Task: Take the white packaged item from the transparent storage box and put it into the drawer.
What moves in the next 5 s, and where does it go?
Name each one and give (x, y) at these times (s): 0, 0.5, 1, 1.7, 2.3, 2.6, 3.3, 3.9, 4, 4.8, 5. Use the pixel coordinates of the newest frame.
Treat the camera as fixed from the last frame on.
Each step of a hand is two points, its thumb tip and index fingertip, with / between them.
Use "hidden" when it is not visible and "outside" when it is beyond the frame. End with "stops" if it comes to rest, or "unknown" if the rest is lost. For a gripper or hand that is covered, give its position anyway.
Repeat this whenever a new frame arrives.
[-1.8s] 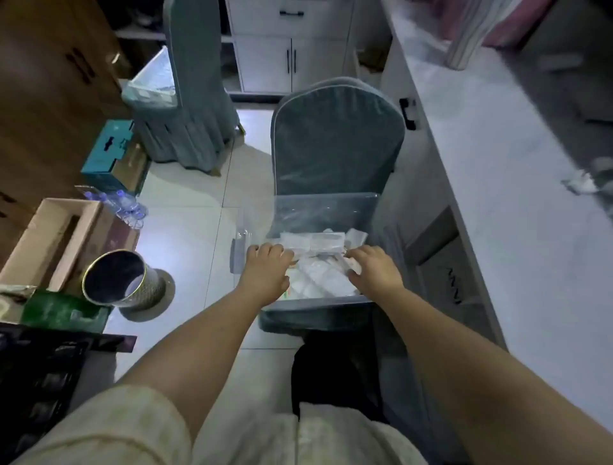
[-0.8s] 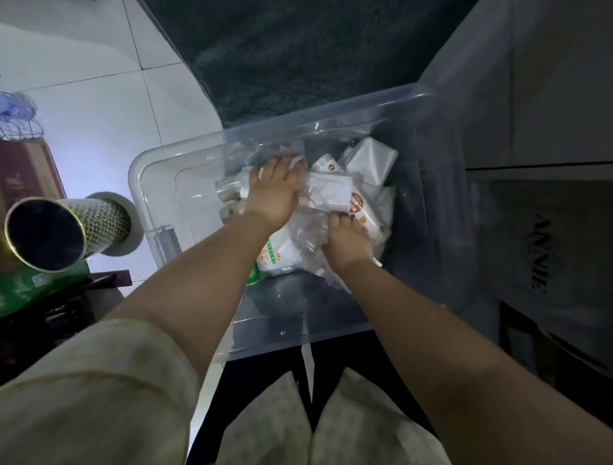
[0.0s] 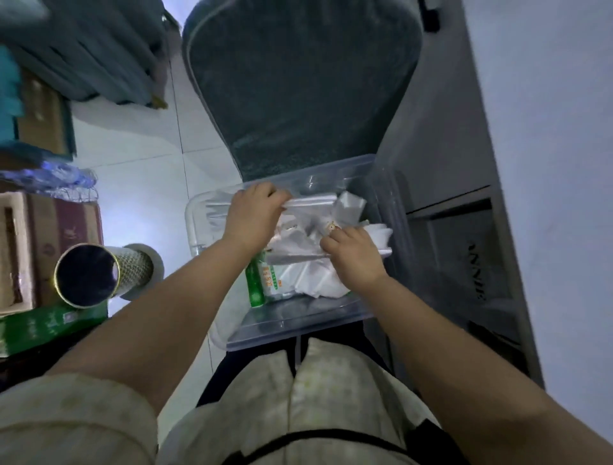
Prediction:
bundle of whitish clear plastic bags: (302, 225) (350, 262) outside outside outside outside outside outside outside outside outside
left hand: (275, 209)/(284, 198) (346, 244)/(357, 234) outside outside outside outside outside outside outside outside outside
right hand: (345, 264)/(331, 252) (364, 320)/(353, 304) outside outside outside outside outside outside outside outside outside

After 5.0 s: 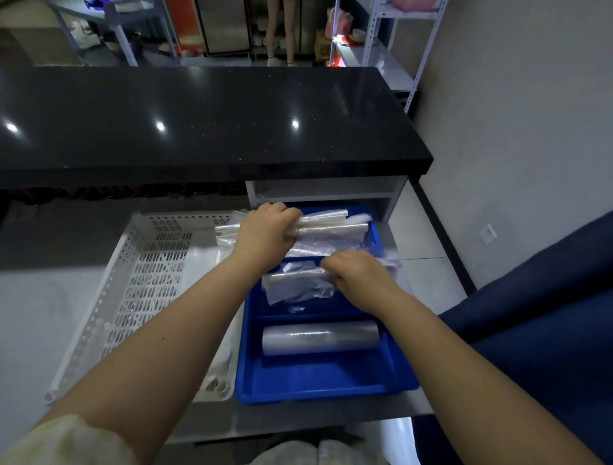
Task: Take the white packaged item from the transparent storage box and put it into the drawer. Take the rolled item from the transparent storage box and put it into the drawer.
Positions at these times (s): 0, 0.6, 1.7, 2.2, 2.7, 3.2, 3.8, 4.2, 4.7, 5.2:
bundle of whitish clear plastic bags: (301, 230) (337, 253) (286, 254) (311, 276) (314, 285) stops
small folded clear plastic bags: (321, 282) (406, 286) (315, 284) (314, 291) (315, 287) (315, 298) stops
left hand: (293, 233)/(296, 215) (341, 261)/(342, 252) (273, 241)/(275, 219) (289, 284)/(287, 286) (256, 269)/(255, 255) outside outside outside outside outside
right hand: (334, 275)/(331, 277) (422, 287)/(413, 281) (316, 278)/(307, 271) (343, 290)/(336, 277) (290, 294)/(280, 271) outside outside outside outside outside

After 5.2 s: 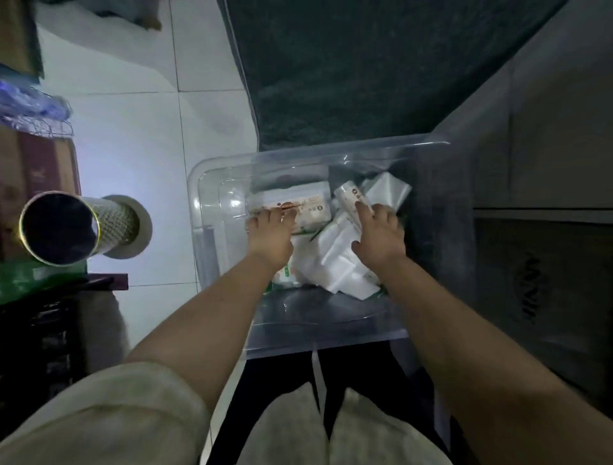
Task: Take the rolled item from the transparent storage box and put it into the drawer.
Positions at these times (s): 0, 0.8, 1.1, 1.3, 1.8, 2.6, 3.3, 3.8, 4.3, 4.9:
white roll with printed label: (358, 209) (389, 206) (457, 215) (520, 248) outside outside outside outside outside outside
white roll with printed label: (292, 213) (301, 211) (309, 211) (310, 201) (479, 332) outside outside outside outside outside
left hand: (284, 242)/(289, 209) (303, 232)/(298, 202) (320, 235)/(326, 193) (325, 224)/(338, 178) (477, 373)/(557, 351) outside outside outside outside outside
right hand: (357, 242)/(362, 202) (388, 231)/(391, 191) (449, 239)/(447, 185) (489, 263)/(501, 200) outside outside outside outside outside outside

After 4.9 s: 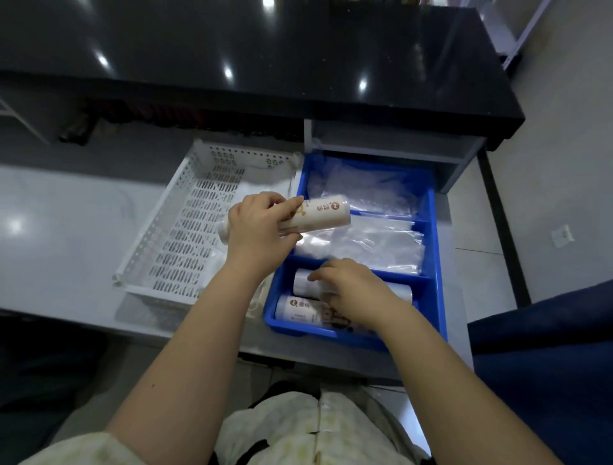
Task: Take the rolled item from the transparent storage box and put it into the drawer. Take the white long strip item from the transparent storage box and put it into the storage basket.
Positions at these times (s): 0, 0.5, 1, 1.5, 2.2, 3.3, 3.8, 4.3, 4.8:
white roll with printed label: (285, 220) (274, 218) (284, 199) (270, 212) (286, 216) (349, 290) hidden hidden hidden
plain plastic film roll: (352, 289) (367, 287) (369, 279) (367, 291) (375, 286) (416, 254) (355, 299) (366, 305) hidden
left hand: (295, 235)/(297, 201) (283, 232)/(285, 199) (296, 216)/(296, 177) (283, 227)/(283, 190) (297, 232)/(299, 193) (348, 287)/(357, 258) (279, 237)/(281, 213) (183, 277)/(180, 256) outside
right hand: (322, 295)/(307, 275) (312, 293)/(307, 280) (343, 292)/(337, 246) (345, 294)/(326, 270) (348, 297)/(338, 247) (385, 262)/(372, 218) (319, 309)/(307, 265) (211, 284)/(197, 261) outside

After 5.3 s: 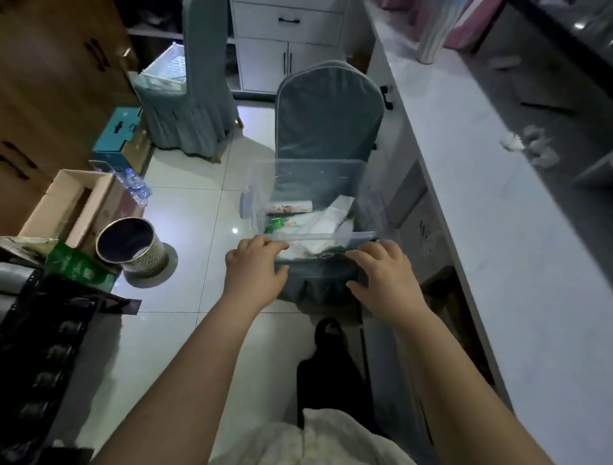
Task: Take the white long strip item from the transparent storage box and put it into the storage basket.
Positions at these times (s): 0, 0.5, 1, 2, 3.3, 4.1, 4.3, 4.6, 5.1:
long banded bundle of white bags: (324, 226) (324, 226) (324, 226) (333, 217) (323, 126) (413, 272) (473, 453) outside hidden
left hand: (284, 263)/(287, 242) (296, 196)/(294, 186) (302, 209)/(300, 202) (330, 224)/(321, 219) (312, 127)/(324, 116) (406, 264)/(436, 267) (464, 423)/(516, 454) outside unknown
right hand: (351, 285)/(349, 254) (346, 195)/(337, 184) (331, 198)/(325, 192) (344, 211)/(338, 210) (354, 149)/(352, 145) (392, 339)/(404, 331) outside outside outside

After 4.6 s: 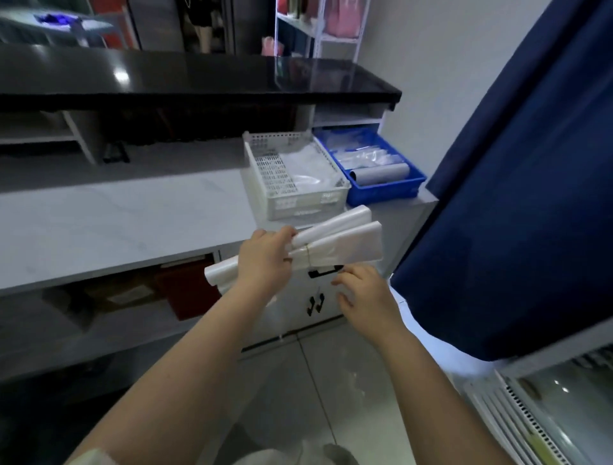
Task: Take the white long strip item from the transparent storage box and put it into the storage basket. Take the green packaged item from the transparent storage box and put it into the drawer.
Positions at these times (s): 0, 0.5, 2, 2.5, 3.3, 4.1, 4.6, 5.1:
long banded bundle of white bags: (299, 251) (319, 176) (276, 157) (278, 151) hidden hidden hidden hidden
left hand: (287, 255)/(295, 233) (300, 183)/(308, 165) (265, 160)/(259, 155) (215, 175)/(209, 165) outside outside outside outside
right hand: (344, 294)/(336, 283) (355, 220)/(350, 214) (273, 170)/(277, 163) (237, 169)/(225, 162) outside outside outside outside

